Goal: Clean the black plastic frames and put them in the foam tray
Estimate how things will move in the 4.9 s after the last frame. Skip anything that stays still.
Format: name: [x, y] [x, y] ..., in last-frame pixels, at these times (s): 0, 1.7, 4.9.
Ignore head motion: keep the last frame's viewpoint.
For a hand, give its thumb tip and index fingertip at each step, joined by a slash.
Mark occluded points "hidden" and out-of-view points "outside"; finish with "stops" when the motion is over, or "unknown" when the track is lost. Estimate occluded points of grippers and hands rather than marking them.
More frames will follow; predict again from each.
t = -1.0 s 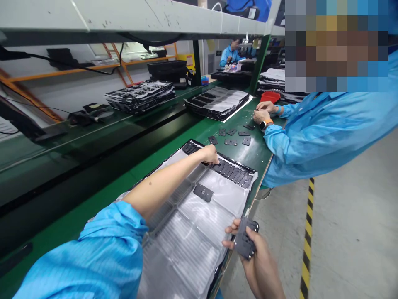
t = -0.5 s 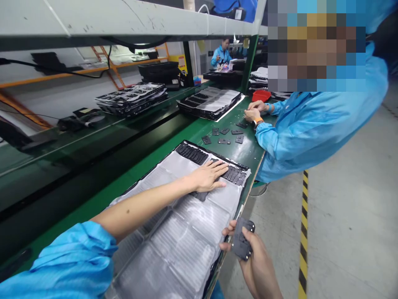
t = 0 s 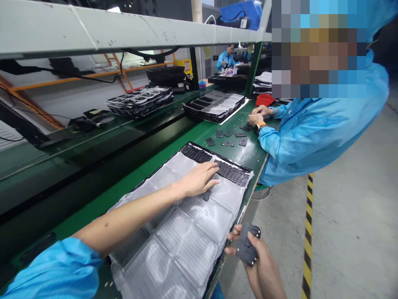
black plastic frame: [206, 195] hidden [233, 199]
stack of black plastic frames: [248, 243] outside hidden
right hand: [246, 229]/[235, 229] outside unknown

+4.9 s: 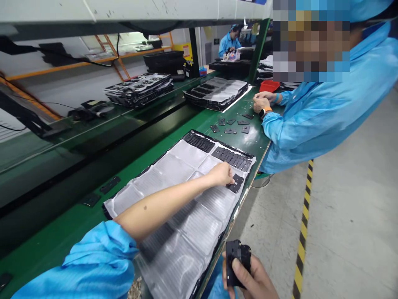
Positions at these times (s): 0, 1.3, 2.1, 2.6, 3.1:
stack of black plastic frames: hidden [251, 218] [235, 178] [232, 179] [231, 178]
left hand: [237, 178]/[233, 177] [237, 175]/[231, 174] [234, 172]/[230, 172] [227, 171]/[225, 167] unknown

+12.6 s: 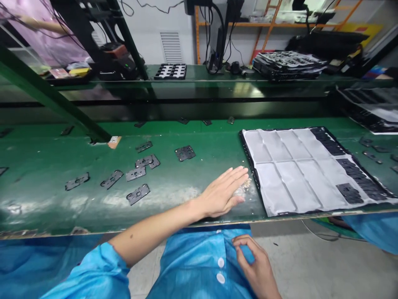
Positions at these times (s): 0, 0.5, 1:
left hand: [246, 200]/[250, 176] [226, 208]/[233, 187] [215, 209]/[229, 206]
right hand: [239, 245]/[235, 248] [225, 215]/[223, 206] [217, 214]/[213, 210]

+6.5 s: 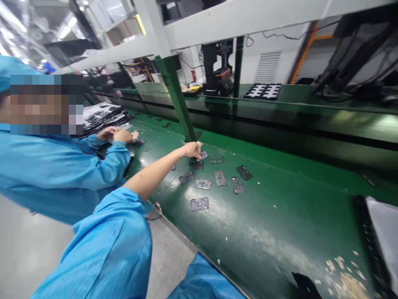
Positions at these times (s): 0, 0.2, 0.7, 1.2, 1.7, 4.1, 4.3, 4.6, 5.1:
black plastic frame: hidden outside [264, 273] [277, 268] [272, 267] [273, 253] [265, 248] [266, 255] [268, 261]
pile of small beige scraps: [351, 285] [351, 285] [351, 285] [356, 291] [336, 270] [339, 284] stops
left hand: [204, 152]/[202, 150] [212, 166]/[207, 165] [276, 252]/[276, 249] [290, 265]/[290, 274] [284, 263]/[286, 277] unknown

